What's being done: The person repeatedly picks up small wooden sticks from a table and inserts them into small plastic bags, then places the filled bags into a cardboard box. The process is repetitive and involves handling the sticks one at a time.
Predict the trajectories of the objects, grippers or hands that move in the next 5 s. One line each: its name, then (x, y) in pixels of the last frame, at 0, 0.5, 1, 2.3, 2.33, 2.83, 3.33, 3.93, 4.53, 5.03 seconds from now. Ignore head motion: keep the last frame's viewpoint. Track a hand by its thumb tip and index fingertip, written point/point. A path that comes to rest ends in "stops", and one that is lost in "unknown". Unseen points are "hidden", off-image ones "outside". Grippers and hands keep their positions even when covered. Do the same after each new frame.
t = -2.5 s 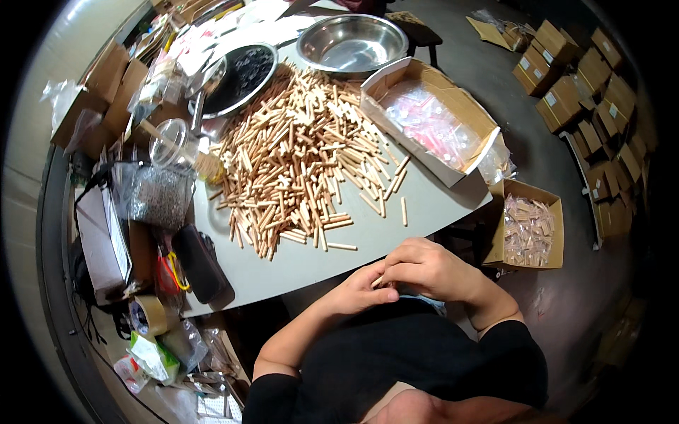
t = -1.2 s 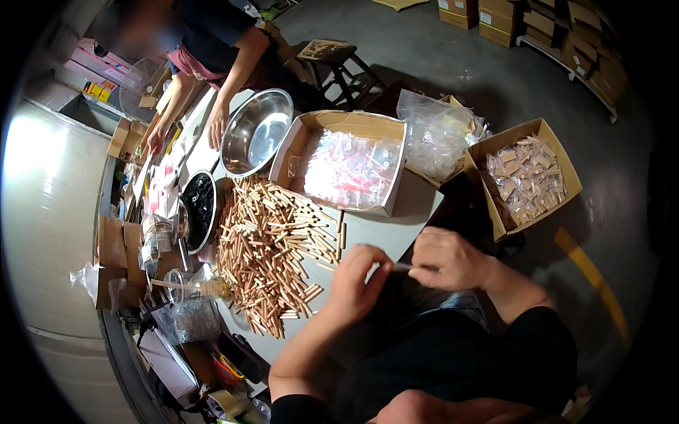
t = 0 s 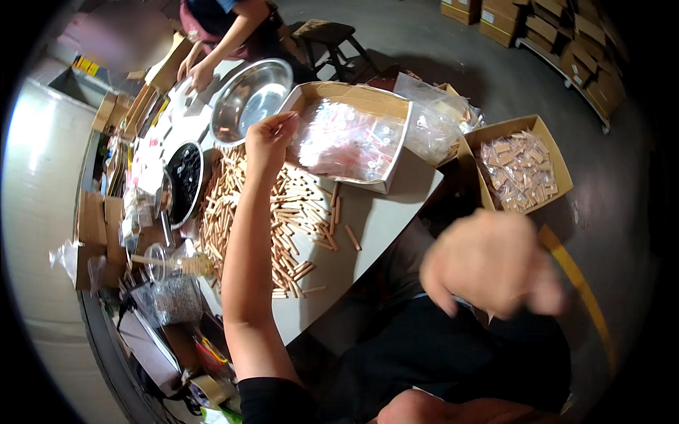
small clear plastic bag: (294, 129) (285, 245) (349, 324) (367, 301) (363, 300) (379, 282) (414, 246) hidden hidden hidden
bunch of wooden sticks: hidden (358, 233) (353, 219) (361, 302) (362, 301) hidden hidden hidden hidden hidden
small clear plastic bag: hidden hidden hidden hidden hidden hidden hidden hidden (302, 252) (342, 322)
left hand: (294, 116)/(296, 112) (281, 219)/(277, 231) (357, 325)/(351, 321) (381, 309)/(391, 282) (379, 309)/(389, 283) (373, 282)/(370, 281) (400, 248)/(399, 244) (341, 146)/(339, 138) (296, 243)/(301, 236) (345, 327)/(348, 321)
right hand: (525, 318)/(485, 319) (368, 226)/(358, 225) (362, 209)/(349, 205) (378, 303)/(365, 302) (378, 304)/(366, 303) (384, 281)/(382, 275) (425, 249)/(428, 242) (482, 198)/(485, 183) (350, 205)/(337, 194) (347, 244)/(333, 236)

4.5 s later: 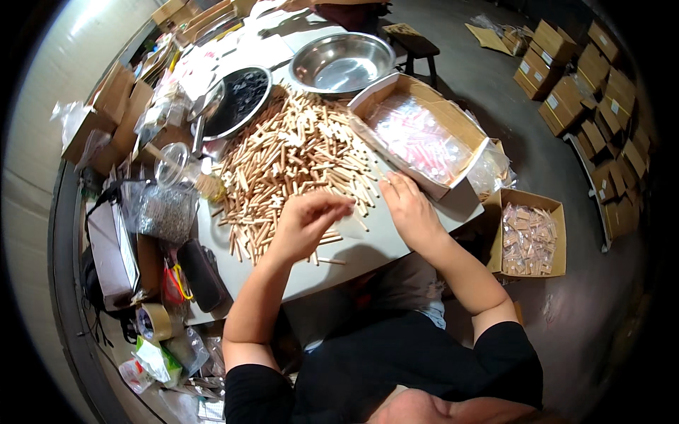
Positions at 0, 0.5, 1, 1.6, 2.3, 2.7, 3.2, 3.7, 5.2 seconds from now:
small clear plastic bag: (346, 220) (342, 304) (354, 306) (356, 299) (366, 299) (358, 298) (383, 277) (429, 268) hidden
bunch of wooden sticks: hidden (368, 220) (373, 225) (338, 261) (352, 289) (358, 297) hidden hidden hidden
left hand: (345, 210)/(351, 205) (344, 310)/(349, 306) (372, 317)/(367, 310) (374, 308)/(368, 306) (375, 300)/(385, 288) (377, 308)/(384, 287) (379, 284)/(380, 281) (415, 266)/(419, 263) (293, 185)/(291, 182)
right hand: (395, 199)/(388, 184) (378, 233)/(371, 219) (383, 231)/(385, 224) (353, 265)/(348, 259) (373, 295)/(357, 291) (371, 302)/(364, 296) (390, 287)/(393, 280) (437, 275)/(445, 271) outside

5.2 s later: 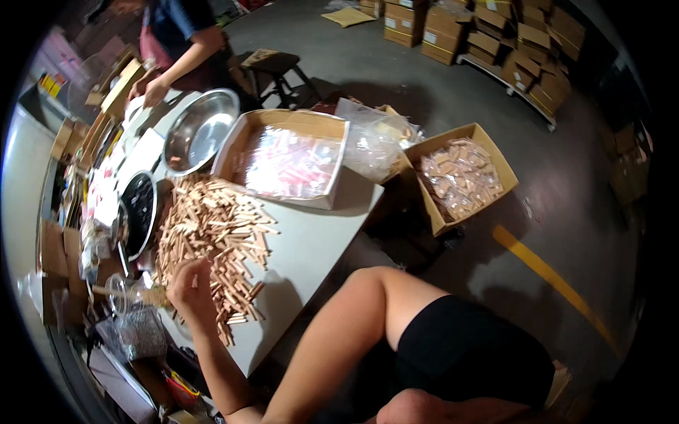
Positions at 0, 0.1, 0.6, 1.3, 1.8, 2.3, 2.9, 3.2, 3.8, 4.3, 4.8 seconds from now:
small clear plastic bag: (198, 278) (205, 298) (300, 340) (312, 337) (328, 316) (323, 319) (311, 302) (325, 292) (374, 231) hidden hidden
bunch of wooden sticks: hidden hidden (268, 233) (284, 261) (293, 277) (314, 322) (339, 290) (353, 272) (380, 233) hidden hidden
left hand: (205, 264)/(202, 263) (207, 286)/(204, 289) (285, 334)/(289, 331) (314, 340)/(316, 331) (345, 318)/(340, 315) (339, 321)/(341, 302) (311, 307)/(307, 304) (319, 295)/(316, 296) (332, 229)/(331, 224) (323, 171)/(321, 166) (273, 162)/(265, 168)
right hand: outside outside (281, 231)/(271, 231) (289, 254)/(279, 251) (306, 269)/(285, 268) (331, 311)/(310, 317) (322, 303)/(316, 297) (335, 293)/(333, 286) (388, 231)/(399, 228) (425, 196)/(436, 193) (370, 231)/(378, 222)

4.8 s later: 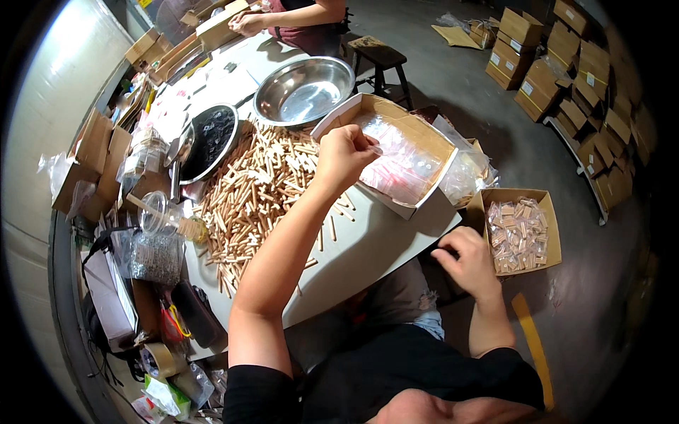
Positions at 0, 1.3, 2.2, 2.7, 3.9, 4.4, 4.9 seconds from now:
small clear plastic bag: (372, 146) (345, 337) (357, 314) (349, 298) hidden hidden hidden
bunch of wooden sticks: hidden (366, 246) (351, 315) hidden hidden hidden hidden
small clear plastic bag: hidden hidden hidden hidden (385, 163) (355, 149) (299, 252)
left hand: (375, 151)/(365, 153) (346, 337)/(354, 331) (371, 320)/(380, 305) (341, 300)/(342, 298) (386, 160)/(382, 156) (357, 149)/(356, 141) (303, 241)/(295, 241)
right hand: (437, 253)/(447, 247) (380, 251)/(375, 227) (368, 316)/(355, 314) (359, 306)/(360, 299) (407, 271)/(413, 264) (304, 269)/(292, 227) (337, 275)/(329, 233)

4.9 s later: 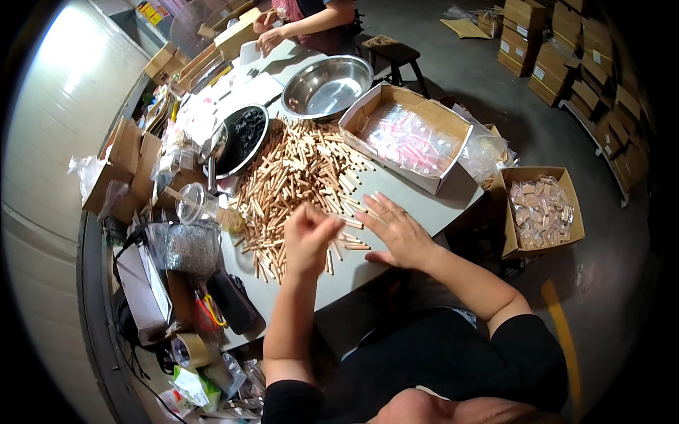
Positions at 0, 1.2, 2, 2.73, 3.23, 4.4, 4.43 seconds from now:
small clear plastic bag: (333, 229) (371, 283) (421, 275) (414, 276) (435, 267) hidden hidden
bunch of wooden sticks: hidden (385, 200) (407, 227) (414, 275) hidden hidden hidden
left hand: (336, 218)/(329, 220) (388, 282)/(376, 280) (432, 277)/(425, 279) (429, 288)/(430, 269) (428, 266)/(425, 263) (414, 123)/(414, 121) (410, 124)/(411, 122)
right hand: (370, 255)/(359, 214) (397, 204)/(398, 198) (420, 228)/(411, 218) (426, 283)/(420, 279) (440, 268)/(443, 261) (461, 233)/(467, 229) (450, 235)/(455, 229)

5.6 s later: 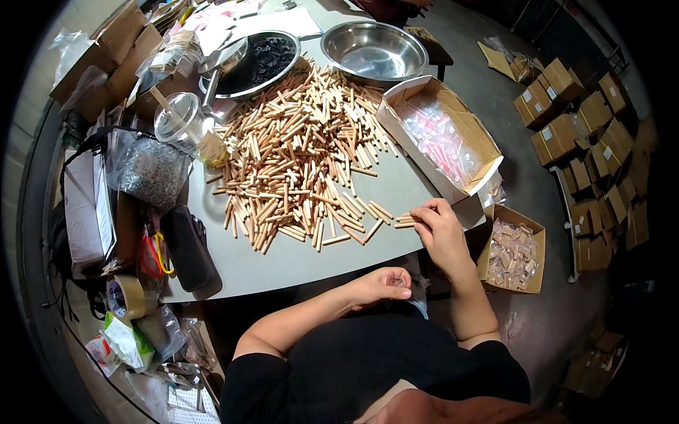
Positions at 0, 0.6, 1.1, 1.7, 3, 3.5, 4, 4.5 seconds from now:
small clear plastic bag: (397, 282) (398, 280) (425, 271) (445, 276) hidden hidden hidden hidden
bunch of wooden sticks: (405, 222) (399, 277) hidden hidden hidden hidden hidden hidden
small clear plastic bag: hidden hidden hidden hidden hidden (353, 220) (368, 294) (384, 289)
bunch of wooden sticks: hidden hidden hidden hidden hidden (366, 212) (389, 222) (389, 248)
left hand: (410, 294)/(407, 290) (412, 288)/(419, 279) (417, 275)/(416, 270) (443, 273)/(441, 269) (458, 157)/(457, 150) (355, 215)/(342, 218) (377, 310)/(369, 304) (395, 279)/(395, 278)
right hand: (419, 224)/(417, 212) (413, 283)/(399, 276) (426, 278)/(431, 270) (448, 278)/(452, 275) (493, 256)/(498, 260) (379, 233)/(374, 221) (403, 231)/(399, 215) (399, 250)/(384, 241)

